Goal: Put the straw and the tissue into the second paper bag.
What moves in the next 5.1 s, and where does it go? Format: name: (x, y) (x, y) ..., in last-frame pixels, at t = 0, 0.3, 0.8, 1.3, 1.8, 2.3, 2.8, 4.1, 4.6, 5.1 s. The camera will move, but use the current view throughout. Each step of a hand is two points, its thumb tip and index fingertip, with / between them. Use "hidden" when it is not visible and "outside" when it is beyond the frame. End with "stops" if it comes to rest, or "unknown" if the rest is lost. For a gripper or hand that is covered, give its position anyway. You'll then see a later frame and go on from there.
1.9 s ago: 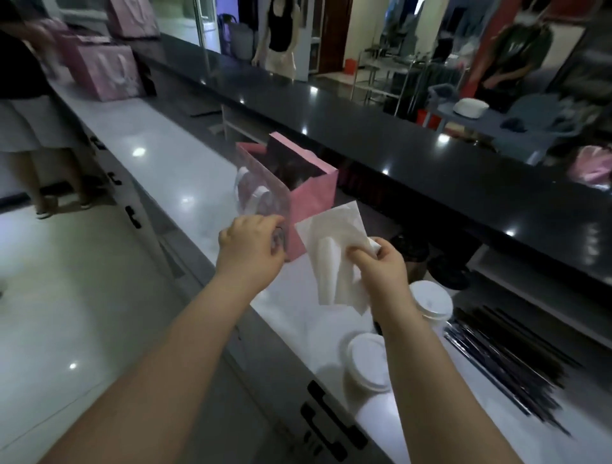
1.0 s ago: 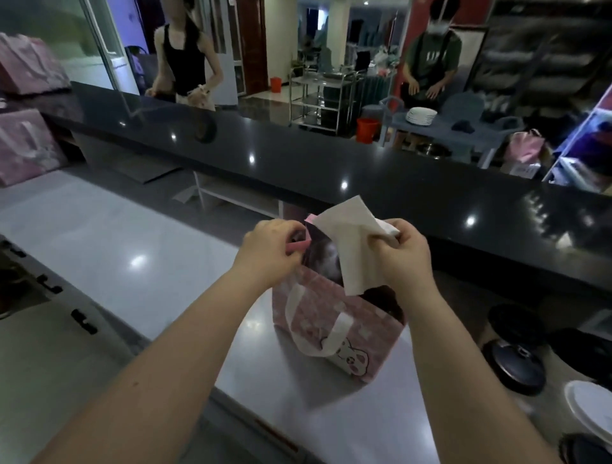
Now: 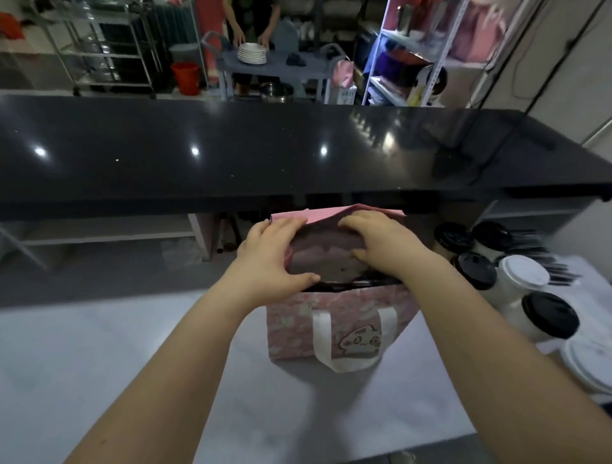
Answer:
pink cat-print bag with white handles: (339, 301) (344, 305) (345, 296) (338, 305) (333, 300) (332, 298) (335, 304) (331, 307) (330, 308) (327, 311)
left hand: (318, 272)/(303, 213) (316, 269)/(304, 217) (299, 304)/(297, 279) (283, 299)/(284, 281) (283, 281)/(285, 273) (282, 260)/(271, 257) (285, 261)/(273, 260) (278, 273)/(280, 261) (270, 268)/(274, 264) (326, 262)/(332, 260)
right hand: (351, 251)/(338, 221) (386, 244)/(378, 226) (395, 297)/(393, 278) (392, 279)/(387, 275) (382, 267)/(374, 250) (384, 257)/(383, 244) (386, 256)/(378, 244) (383, 271)/(385, 263) (388, 256)/(381, 254) (353, 266)/(347, 264)

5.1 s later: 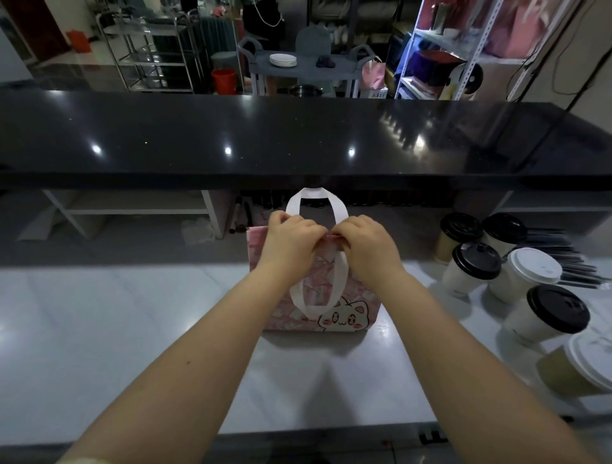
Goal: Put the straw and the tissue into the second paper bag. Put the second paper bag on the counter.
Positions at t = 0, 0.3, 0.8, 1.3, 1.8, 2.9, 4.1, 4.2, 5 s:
pink cat-print bag with white handles: (316, 280) (315, 282) (315, 282) (312, 280) (317, 277) (308, 279) outside outside outside
left hand: (318, 234)/(324, 234) (310, 236)/(314, 240) (279, 233)/(280, 232) (254, 238)/(257, 232) (259, 291)/(246, 273) (254, 319)/(251, 313) outside outside unknown
right hand: (343, 240)/(338, 238) (343, 246)/(340, 244) (357, 233)/(351, 233) (377, 238)/(363, 236) (383, 280)/(390, 265) (361, 315)/(369, 309) (108, 305)/(108, 301) (63, 328)/(61, 326) outside

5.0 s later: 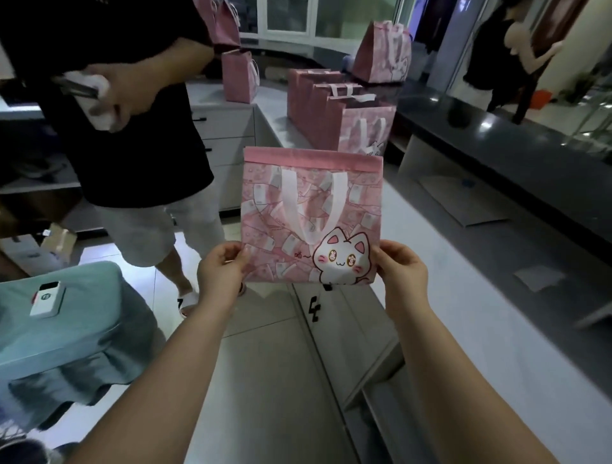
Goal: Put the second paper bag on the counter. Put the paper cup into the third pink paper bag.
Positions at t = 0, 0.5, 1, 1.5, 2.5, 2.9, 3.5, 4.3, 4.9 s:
pink cat-print bag with white handles: (312, 216) (316, 93) (339, 30) (357, 24) (394, 58) (396, 64) (386, 63) (388, 61) (391, 61)
left hand: (248, 247)/(246, 247) (268, 116)/(267, 114) (300, 52)/(299, 50) (327, 40)/(326, 37) (372, 73)/(376, 64) (376, 63)/(379, 60) (372, 62)/(369, 60) (363, 70)/(365, 66) (361, 80)/(366, 77)
right hand: (372, 249)/(373, 247) (358, 122)/(361, 114) (369, 62)/(373, 42) (381, 42)/(383, 36) (390, 62)/(399, 63) (385, 70)/(401, 61) (381, 66)/(385, 68) (376, 80)/(381, 75) (372, 86)/(374, 82)

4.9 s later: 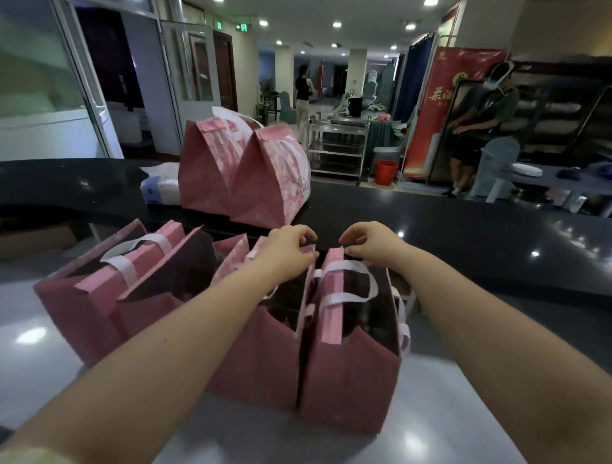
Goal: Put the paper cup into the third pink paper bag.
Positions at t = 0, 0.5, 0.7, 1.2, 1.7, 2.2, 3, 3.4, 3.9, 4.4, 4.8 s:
pink cat-print bag with white handles: (354, 340) (322, 328) (335, 332) (359, 353) (369, 367) (461, 421) outside outside outside outside outside
left hand: (319, 252)/(316, 239) (394, 341)/(386, 334) (381, 355)/(376, 353) (378, 411)/(346, 373) (334, 448)/(337, 440) outside outside outside outside outside outside
right hand: (344, 250)/(338, 242) (414, 307)/(395, 297) (428, 328)/(420, 325) (448, 391)/(468, 343) (494, 443)/(494, 435) outside outside unknown

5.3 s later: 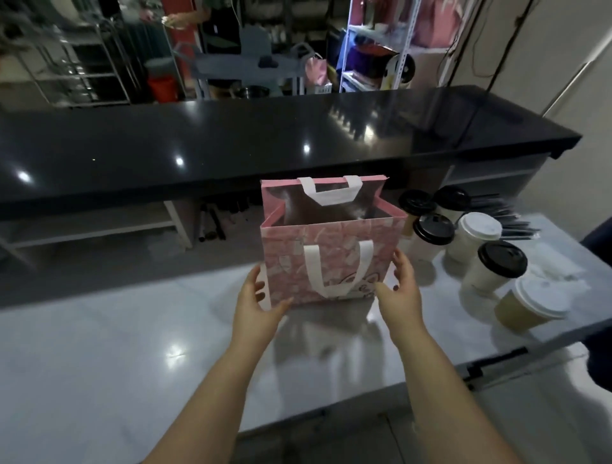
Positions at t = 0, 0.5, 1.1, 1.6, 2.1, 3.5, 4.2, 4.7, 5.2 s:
white paper cup with black lid: (428, 237) (428, 237) (431, 240) (415, 246) (417, 190) (319, 240) (301, 253) stops
left hand: (292, 295)/(258, 266) (367, 348)/(356, 312) (435, 242)/(434, 208) (421, 211)/(417, 179) (418, 165)/(414, 143) (311, 273)/(304, 178) (317, 260)/(298, 188) (377, 170)/(375, 157) (431, 195)/(426, 183)
right hand: (372, 278)/(392, 247) (410, 335)/(409, 303) (466, 246)/(458, 217) (433, 252)/(420, 220) (433, 198)/(424, 155) (316, 243)/(304, 199) (300, 265)/(293, 235) (409, 191)/(401, 170) (448, 207)/(436, 184)

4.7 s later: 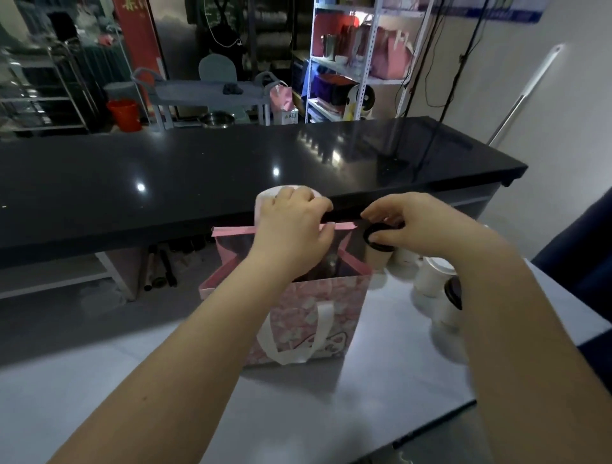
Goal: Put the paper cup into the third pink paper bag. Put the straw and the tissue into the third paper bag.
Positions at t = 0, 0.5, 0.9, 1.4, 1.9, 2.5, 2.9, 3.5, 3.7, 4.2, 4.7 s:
pink cat-print bag with white handles: (295, 298) (295, 298) (295, 298) (295, 298) (293, 300) (298, 306) (301, 307) (303, 307) (299, 308) (250, 289) (250, 289)
brown paper cup with black lid: (380, 248) (380, 248) (377, 246) (397, 216) (363, 191) (327, 280) (314, 300) hidden hidden hidden hidden
left hand: (331, 219)/(330, 203) (393, 235)/(387, 221) (383, 235)/(377, 220) (374, 199)/(370, 186) (300, 262)/(299, 252) (309, 332)/(297, 234) (308, 343)/(297, 243) (308, 317)/(291, 233) (309, 286)/(295, 230) (450, 281)/(436, 250) (611, 386)/(593, 355)
right hand: (367, 239)/(358, 217) (411, 246)/(397, 221) (376, 253)/(364, 229) (404, 227)/(385, 189) (367, 210)/(366, 143) (335, 289)/(317, 243) (330, 302)/(308, 264) (304, 322)/(300, 276) (309, 302)/(294, 266) (471, 286)/(456, 264) outside

